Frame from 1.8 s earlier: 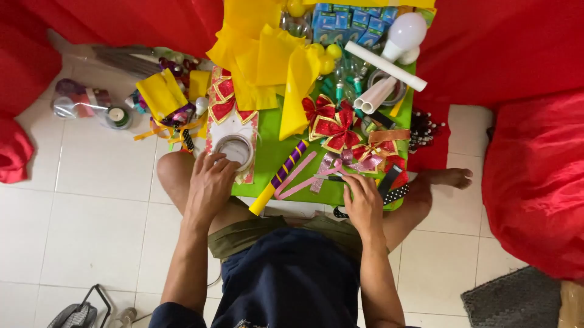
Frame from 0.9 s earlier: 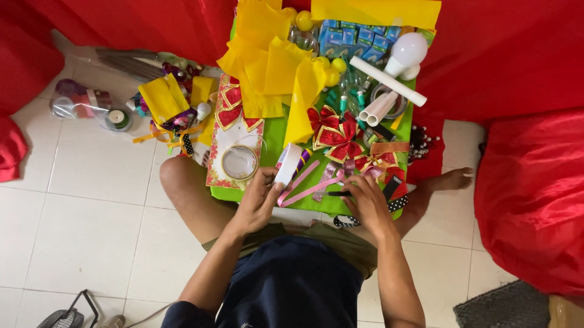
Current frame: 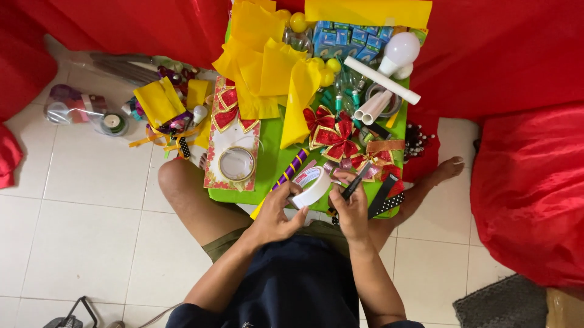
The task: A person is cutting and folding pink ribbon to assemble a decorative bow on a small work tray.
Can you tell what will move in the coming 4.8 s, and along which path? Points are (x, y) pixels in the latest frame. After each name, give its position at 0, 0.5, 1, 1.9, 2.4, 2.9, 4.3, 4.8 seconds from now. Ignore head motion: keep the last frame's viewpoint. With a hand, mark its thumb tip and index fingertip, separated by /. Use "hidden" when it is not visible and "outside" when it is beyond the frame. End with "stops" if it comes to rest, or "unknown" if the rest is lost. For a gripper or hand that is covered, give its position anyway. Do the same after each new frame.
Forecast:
white tape roll: (310, 187) (313, 191) (313, 190) (313, 188) (312, 183) (292, 171) (295, 176) (295, 176)
black craft knife: (353, 185) (347, 188) (347, 187) (346, 183) (354, 175) (335, 214) (315, 212) (316, 211)
left hand: (308, 209)/(301, 199) (310, 212)/(303, 205) (308, 211)/(303, 206) (302, 208)/(307, 204) (303, 205)/(311, 198) (288, 198)/(295, 187) (295, 203)/(298, 194) (294, 202)/(297, 193)
right hand: (332, 192)/(336, 175) (326, 194)/(330, 179) (325, 194)/(329, 181) (326, 188)/(329, 176) (336, 184)/(333, 168) (331, 219)/(326, 204) (313, 215)/(309, 204) (313, 214)/(309, 203)

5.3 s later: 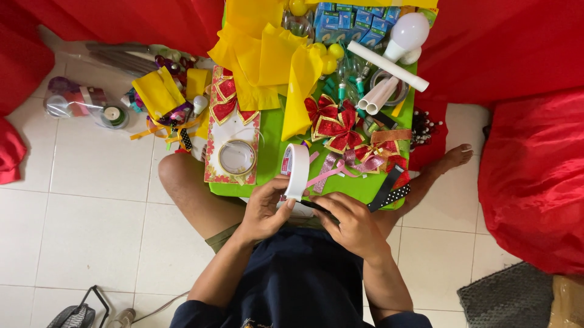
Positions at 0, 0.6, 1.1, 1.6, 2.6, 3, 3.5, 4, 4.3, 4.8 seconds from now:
white tape roll: (296, 171) (301, 171) (301, 171) (301, 171) (301, 170) (299, 171) (296, 169) (276, 161) (224, 150) (236, 153)
black craft knife: (317, 207) (321, 207) (322, 207) (321, 208) (321, 205) (321, 206) (322, 204) (348, 197) (346, 198) (341, 197)
left hand: (295, 199)/(299, 189) (298, 199)/(303, 187) (298, 198)/(303, 187) (299, 198)/(303, 186) (299, 198)/(301, 184) (300, 200)/(301, 185) (296, 198)/(298, 184) (279, 186)/(280, 170) (239, 172)/(228, 154) (262, 180)/(252, 157)
right hand: (313, 211)/(310, 199) (317, 211)/(316, 201) (316, 211)/(317, 202) (316, 209)/(317, 201) (318, 205)/(318, 200) (318, 206)/(318, 200) (320, 205)/(322, 200) (344, 199)/(352, 195) (342, 200)/(350, 195) (336, 198)/(343, 195)

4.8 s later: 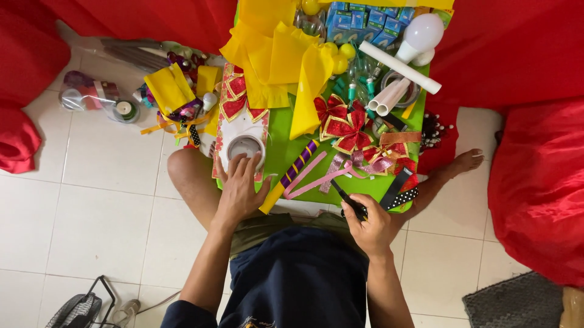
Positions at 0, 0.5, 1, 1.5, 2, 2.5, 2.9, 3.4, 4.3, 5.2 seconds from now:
small white tape piece: hidden (304, 190) (318, 197) (322, 202) (323, 220) (323, 222) (323, 219) hidden hidden hidden
left hand: (270, 179)/(260, 156) (302, 192)/(300, 182) (315, 199)/(312, 192) (319, 206)/(316, 197) (319, 230)/(331, 203) (322, 232)/(332, 212) (324, 229)/(330, 212) (325, 202)/(325, 197) stops
right hand: (343, 200)/(350, 197) (326, 202)/(332, 190) (328, 203)/(337, 193) (331, 203)/(340, 195) (332, 215)/(341, 204) (330, 217)/(341, 204) (333, 210)/(339, 197) (325, 207)/(334, 194) (335, 199)/(338, 187) (324, 205)/(333, 192)

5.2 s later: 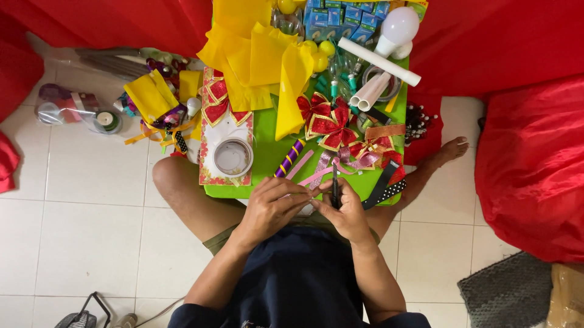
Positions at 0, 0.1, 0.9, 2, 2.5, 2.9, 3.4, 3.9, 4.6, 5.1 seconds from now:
black craft knife: (335, 190) (335, 190) (332, 203) (330, 202) (338, 192) (318, 204) (318, 203) (319, 204) (316, 203) (311, 201)
small white tape piece: hidden hidden (313, 195) (312, 196) (302, 187) (292, 177) (294, 179) (296, 182) stops
left hand: (309, 197)/(310, 199) (309, 198)/(311, 198) (315, 203)/(307, 184) (313, 203)/(304, 187) (300, 189)/(292, 181) (289, 179)/(282, 173) (292, 181)/(283, 175) (295, 184)/(284, 177) stops
right hand: (314, 203)/(322, 189) (314, 203)/(322, 190) (315, 203)/(320, 194) (313, 201)/(317, 193) (330, 199)/(325, 179) (319, 213)/(315, 194) (316, 213)/(313, 195) (315, 212)/(313, 195) (312, 208)/(311, 193) (307, 204)/(309, 192)

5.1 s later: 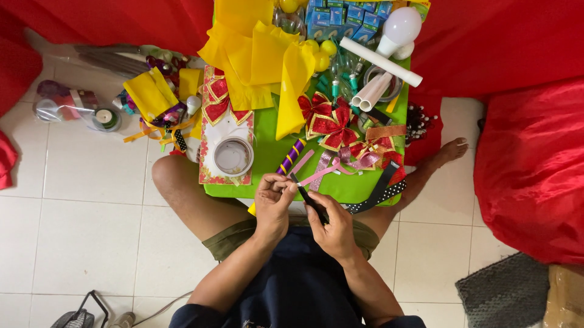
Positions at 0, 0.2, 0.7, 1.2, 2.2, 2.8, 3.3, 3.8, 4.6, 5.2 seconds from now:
black craft knife: (312, 202) (308, 203) (303, 203) (325, 185) (357, 181) stops
small white tape piece: (297, 184) (293, 183) (294, 183) (274, 181) (291, 201) (298, 206) (297, 205) hidden hidden hidden
left hand: (297, 183)/(284, 179) (293, 181)/(280, 177) (293, 181)/(280, 177) (272, 181)/(260, 175) (290, 200)/(295, 193) (295, 206)/(299, 200) (295, 205)/(298, 198) (289, 192)/(286, 185) (252, 166)/(247, 160) (292, 185)/(292, 181)
right hand: (308, 205)/(309, 192) (307, 207)/(306, 193) (304, 206)/(307, 193) (323, 190)/(324, 177) (313, 194)/(312, 187) (311, 198)/(311, 191) (313, 198)/(314, 198) (316, 198)/(316, 195) (316, 198)/(317, 189) (319, 174)/(328, 159)

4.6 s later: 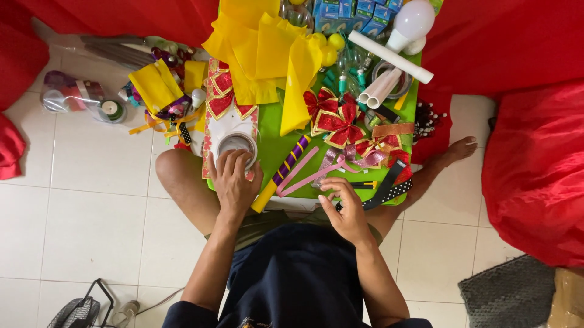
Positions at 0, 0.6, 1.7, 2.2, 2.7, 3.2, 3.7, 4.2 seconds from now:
pink ribbon strip: (301, 184) (301, 184) (305, 179) (323, 186) (336, 215) (336, 211) (324, 207) (318, 197)
left hand: (256, 163)/(250, 156) (296, 183)/(296, 178) (295, 184)/(296, 180) (315, 214)/(320, 188) (318, 238)/(328, 216) (313, 232)/(327, 219) (312, 210)/(327, 203) (306, 202)/(321, 191)
right hand: (320, 197)/(321, 188) (324, 171)/(333, 157) (315, 160)/(323, 141) (324, 195)/(326, 193) (331, 220)/(353, 211) (327, 213)/(343, 198) (327, 197)/(345, 172) (337, 195)/(337, 193)

